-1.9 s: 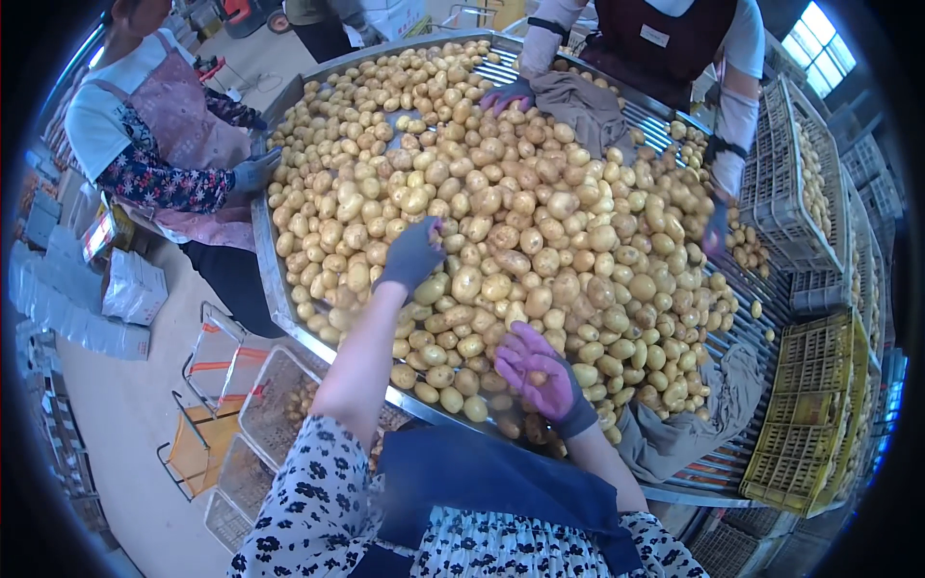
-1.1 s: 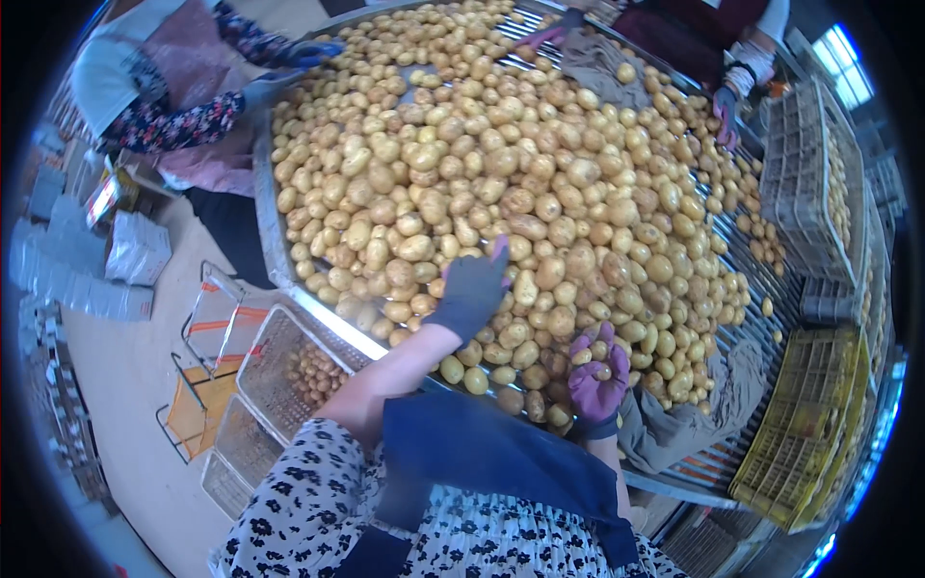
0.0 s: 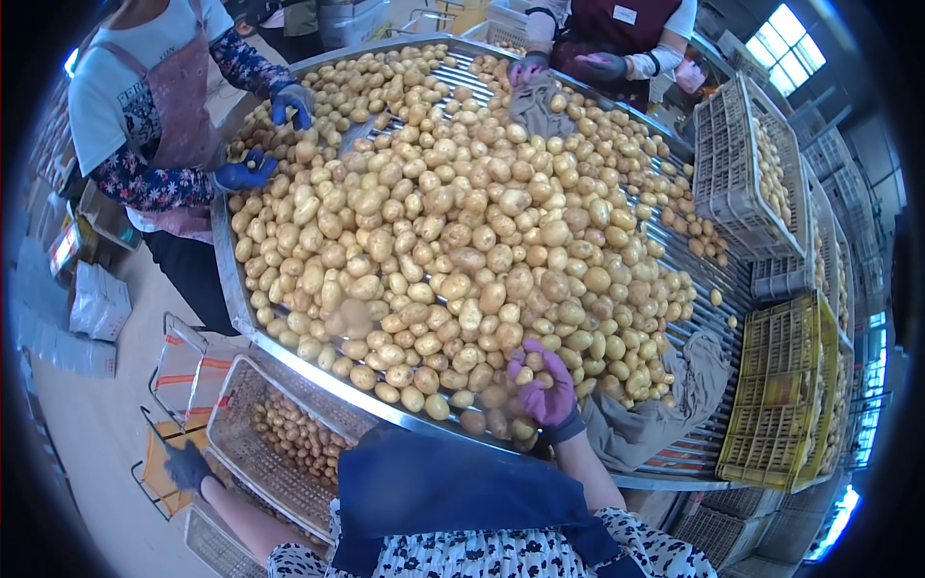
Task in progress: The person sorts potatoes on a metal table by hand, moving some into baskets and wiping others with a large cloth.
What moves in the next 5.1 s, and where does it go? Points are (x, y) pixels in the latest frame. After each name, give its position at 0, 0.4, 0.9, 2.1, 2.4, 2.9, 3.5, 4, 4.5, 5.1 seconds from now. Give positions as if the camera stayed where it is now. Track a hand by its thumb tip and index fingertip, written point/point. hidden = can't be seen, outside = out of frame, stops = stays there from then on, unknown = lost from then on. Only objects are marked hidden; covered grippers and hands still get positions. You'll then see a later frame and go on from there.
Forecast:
handful of small potatoes: (528, 370) (525, 375) (522, 377) (399, 312) (354, 355) (165, 383) hidden hidden hidden hidden
left hand: (187, 445)/(166, 449) (427, 271)/(430, 253) (438, 286)/(444, 277) (379, 293)/(410, 285) (331, 350)/(352, 326) (180, 376)/(165, 364) (434, 324)/(432, 310) (427, 242)/(429, 242) (431, 237)/(430, 226) (425, 242)/(424, 230)
right hand: (553, 355)/(530, 341) (536, 356)/(526, 347) (530, 359)/(515, 353) (483, 305)/(474, 287) (365, 377)/(347, 345) (460, 336)/(454, 312) (460, 277)/(459, 270) (446, 282)/(447, 281) (519, 252)/(516, 251) (551, 249)/(543, 233)

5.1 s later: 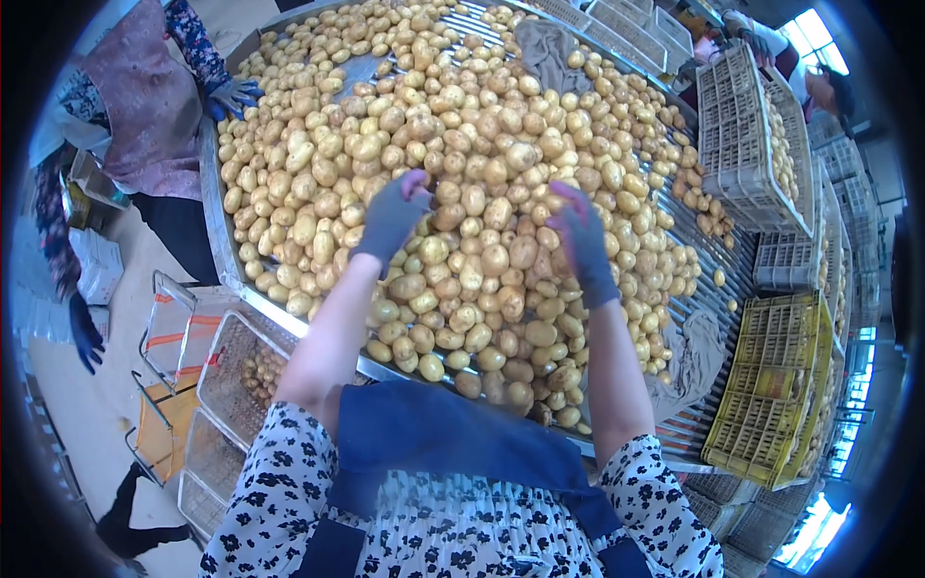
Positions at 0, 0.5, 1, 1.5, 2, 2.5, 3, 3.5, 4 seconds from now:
handful of small potatoes: hidden hidden hidden (394, 266) (436, 295) (429, 293) (437, 291) (399, 292) (148, 328)
left hand: (427, 192)/(425, 179) (422, 257)/(415, 256) (429, 268)/(419, 258) (386, 245)/(411, 252) (413, 266)/(446, 258) (413, 267)/(447, 269) (410, 274)/(446, 270) (358, 271)/(395, 248) (138, 351)/(148, 317)
right hand: (562, 209)/(554, 191) (485, 280)/(482, 269) (485, 281)/(488, 279) (475, 296)/(473, 269) (621, 263)/(626, 241) (650, 293)/(650, 291) (643, 298)/(644, 298) (479, 285)/(479, 243) (601, 289)/(610, 263)

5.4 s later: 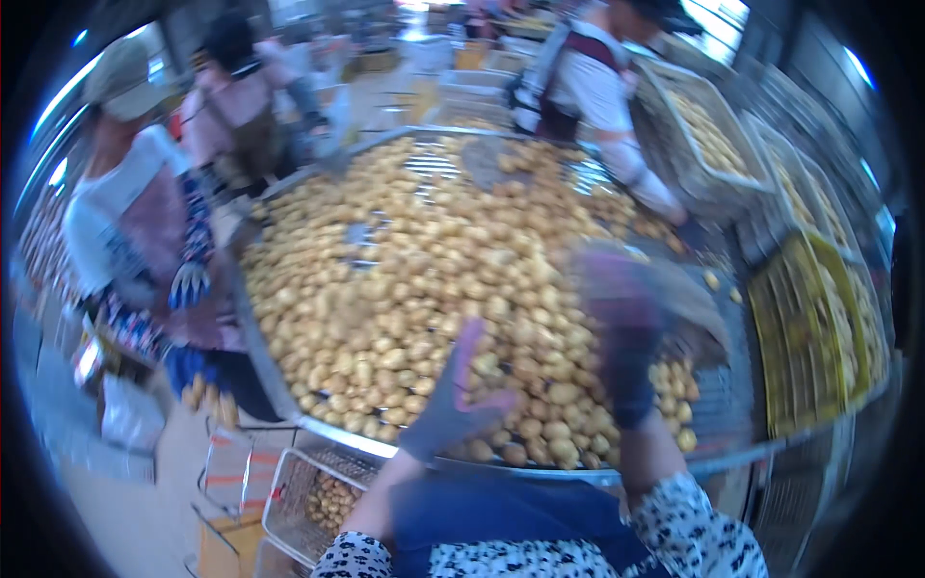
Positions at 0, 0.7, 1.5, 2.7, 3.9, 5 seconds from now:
large grey-brown cloth: (676, 306) (479, 332) (494, 390) (488, 395) (519, 324) (516, 346)
left hand: (507, 405)/(475, 331) (345, 344)/(337, 329) (392, 335)/(377, 308) (317, 467)/(306, 456) (465, 312)/(459, 292) (426, 344)/(418, 341)
right hand: (593, 321)/(591, 280) (586, 305)/(586, 281) (598, 373)/(598, 342) (608, 336)/(609, 317) (583, 334)/(603, 310) (602, 336)/(609, 322)

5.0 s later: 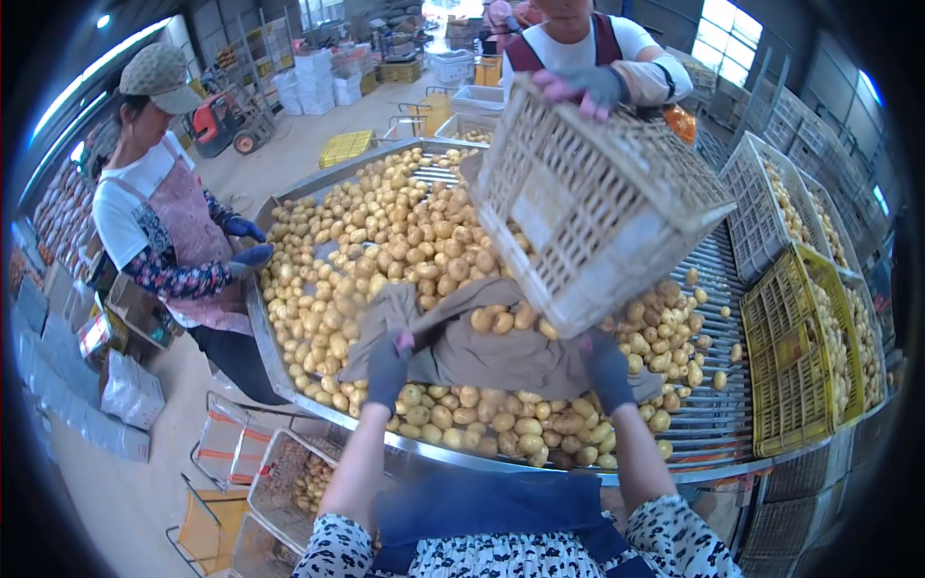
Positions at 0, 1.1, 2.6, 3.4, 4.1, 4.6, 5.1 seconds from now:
large grey-brown cloth: (491, 347) (508, 352) (576, 281) (580, 320) (508, 359) (520, 344) (632, 336)
left hand: (410, 339)/(405, 336) (429, 396)/(419, 390) outside (545, 287)/(538, 254) (445, 253)/(426, 220) (424, 437)/(409, 403) (421, 414)/(412, 395)
right hand: (581, 345)/(589, 332) (610, 345)/(609, 338) (754, 125)/(762, 107) (592, 272)/(606, 230) (474, 258)/(474, 233) (663, 410)/(668, 409) (856, 225)/(860, 220)

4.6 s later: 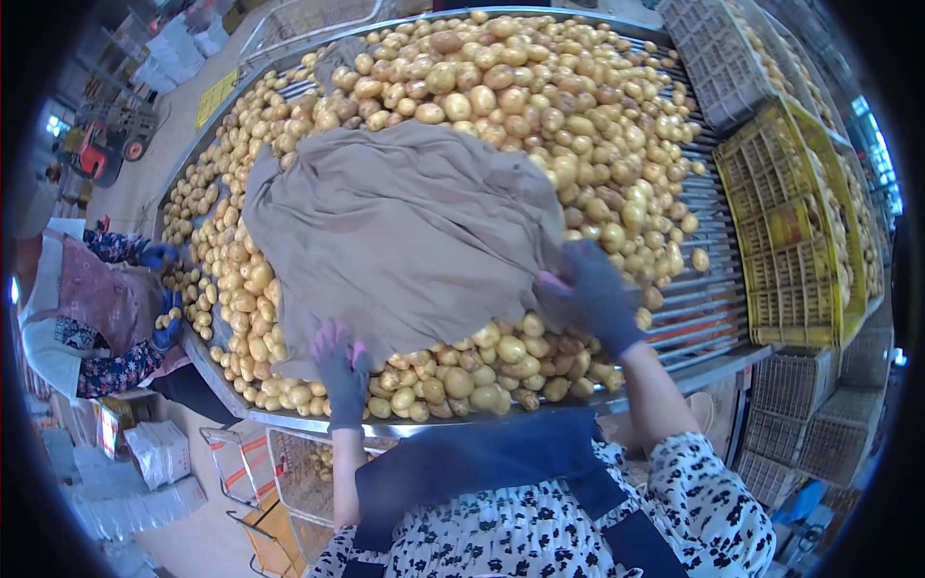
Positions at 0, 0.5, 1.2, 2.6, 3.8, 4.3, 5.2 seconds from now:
large grey-brown cloth: (405, 238) (482, 212) (483, 288) (487, 294) (538, 190) (527, 210) (471, 263)
left hand: (365, 346)/(341, 323) (352, 329)/(340, 315) (426, 336)/(390, 314) (371, 253)/(362, 231) (490, 161)/(467, 137) (483, 188)/(451, 173) (393, 276)/(367, 252)
right hand: (558, 265)/(566, 262) (759, 68)/(765, 62) (510, 274)/(517, 231) (612, 250)/(617, 243) (534, 135)/(539, 114) (487, 160)/(485, 119) (504, 189)/(509, 181)

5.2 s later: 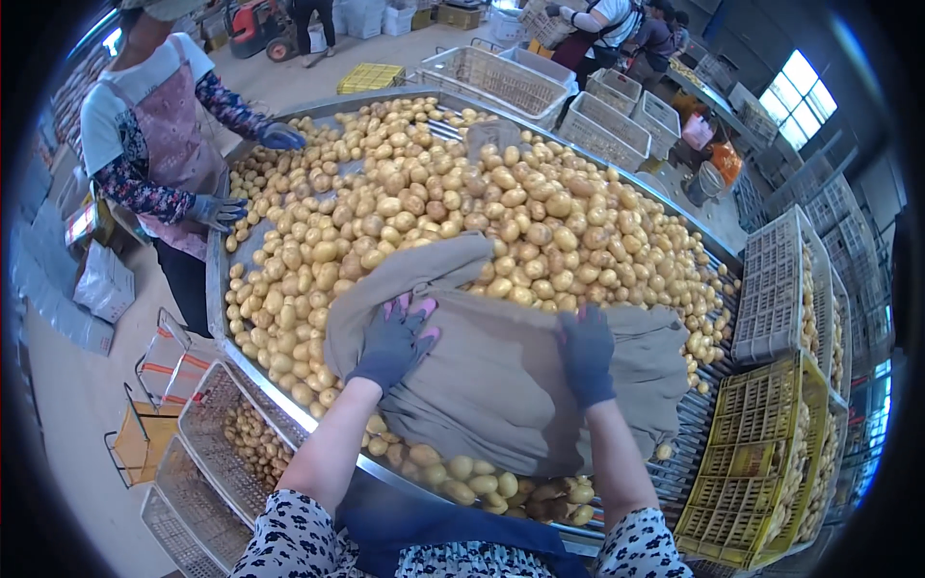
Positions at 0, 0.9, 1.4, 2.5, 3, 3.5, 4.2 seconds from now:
large grey-brown cloth: (499, 368) (416, 222) (408, 273) (424, 140) (602, 306) (580, 396) (558, 421)
left hand: (433, 337)/(426, 305) (372, 190)/(361, 169) (354, 320)/(360, 298) (385, 179)/(343, 144) (458, 291)/(456, 263) (575, 377)/(556, 366) (563, 363)/(551, 343)
right hand: (560, 330)/(567, 327) (400, 167)/(401, 142) (422, 295)/(415, 269) (467, 92)/(461, 50) (655, 367)/(674, 359) (513, 516)/(526, 507) (452, 538)/(451, 524)

